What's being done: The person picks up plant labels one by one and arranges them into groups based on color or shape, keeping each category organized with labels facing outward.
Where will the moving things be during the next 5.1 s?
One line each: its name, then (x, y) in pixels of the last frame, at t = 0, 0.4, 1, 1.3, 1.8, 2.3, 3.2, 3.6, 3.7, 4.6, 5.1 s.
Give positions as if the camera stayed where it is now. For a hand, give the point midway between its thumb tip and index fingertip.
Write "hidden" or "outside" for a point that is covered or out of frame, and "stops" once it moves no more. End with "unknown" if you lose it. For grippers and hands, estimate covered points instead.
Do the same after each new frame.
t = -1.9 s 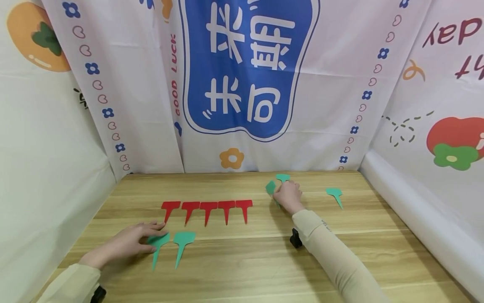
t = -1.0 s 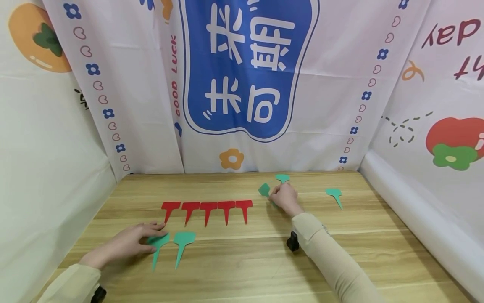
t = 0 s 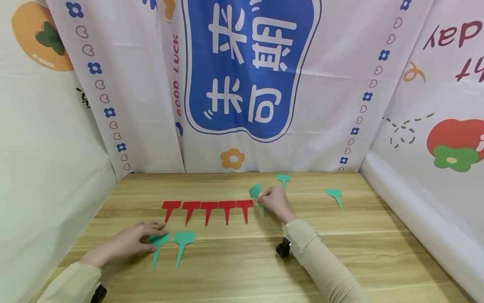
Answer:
green plastic plant label: (256, 192) (252, 195) (243, 202) (238, 206) (230, 213) (221, 221) (216, 227) (213, 230) (212, 230) (207, 235) (204, 237)
right hand: (253, 201) (248, 204) (241, 212) (238, 216) (232, 222) (225, 228) (217, 235) (213, 239) (213, 239) (207, 243) (204, 245)

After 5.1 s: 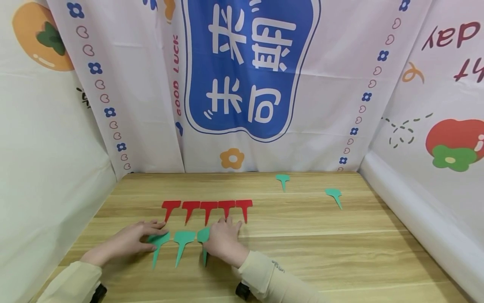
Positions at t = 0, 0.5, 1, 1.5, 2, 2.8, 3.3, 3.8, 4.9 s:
right hand: (204, 244) (204, 244) (207, 239) (210, 228) (221, 218) (242, 199) (256, 192) (266, 187) (278, 184)

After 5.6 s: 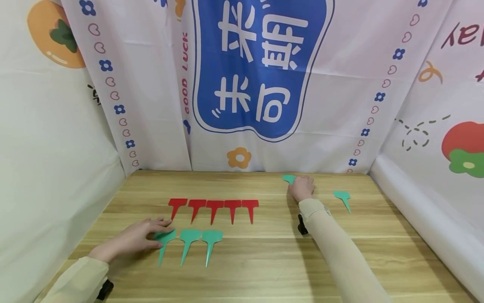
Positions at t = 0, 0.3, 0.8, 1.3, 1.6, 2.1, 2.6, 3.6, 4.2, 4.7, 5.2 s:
green plastic plant label: (289, 179) (289, 179) (289, 181) (289, 180) (289, 180) (289, 179) (288, 179) (284, 180) (279, 181) (272, 182) (264, 187)
right hand: (287, 185) (288, 188) (289, 189) (290, 189) (290, 189) (288, 186) (289, 190) (283, 189) (277, 190) (270, 193) (263, 198)

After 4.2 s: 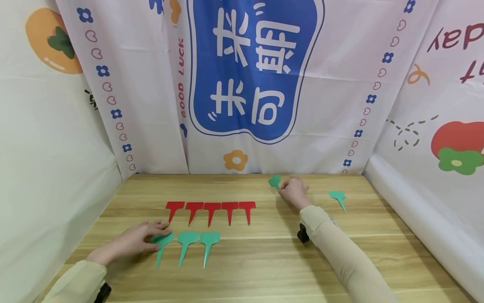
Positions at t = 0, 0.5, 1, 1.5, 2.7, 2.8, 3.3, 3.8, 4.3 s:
green plastic plant label: (275, 182) (268, 183) (261, 188) (254, 194) (242, 217) (240, 219) (237, 225) (235, 229) (232, 231)
right hand: (274, 191) (266, 194) (260, 199) (254, 206) (242, 230) (241, 232) (237, 238) (235, 242) (234, 243)

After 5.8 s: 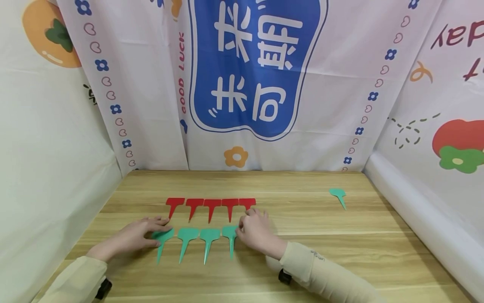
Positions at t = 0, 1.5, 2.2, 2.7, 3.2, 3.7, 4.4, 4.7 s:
right hand: (232, 230) (278, 200) (300, 197) (315, 195) (325, 195) (333, 198) (337, 199) (337, 200)

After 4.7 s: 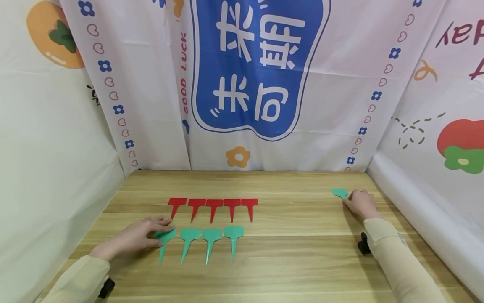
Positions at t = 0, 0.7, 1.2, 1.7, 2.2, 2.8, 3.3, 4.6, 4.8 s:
green plastic plant label: (340, 193) (339, 193) (340, 193) (340, 193) (340, 193) (339, 192) (336, 193) (321, 194) (316, 196)
right hand: (340, 200) (341, 203) (340, 203) (341, 205) (342, 205) (339, 203) (336, 203) (322, 203) (317, 203)

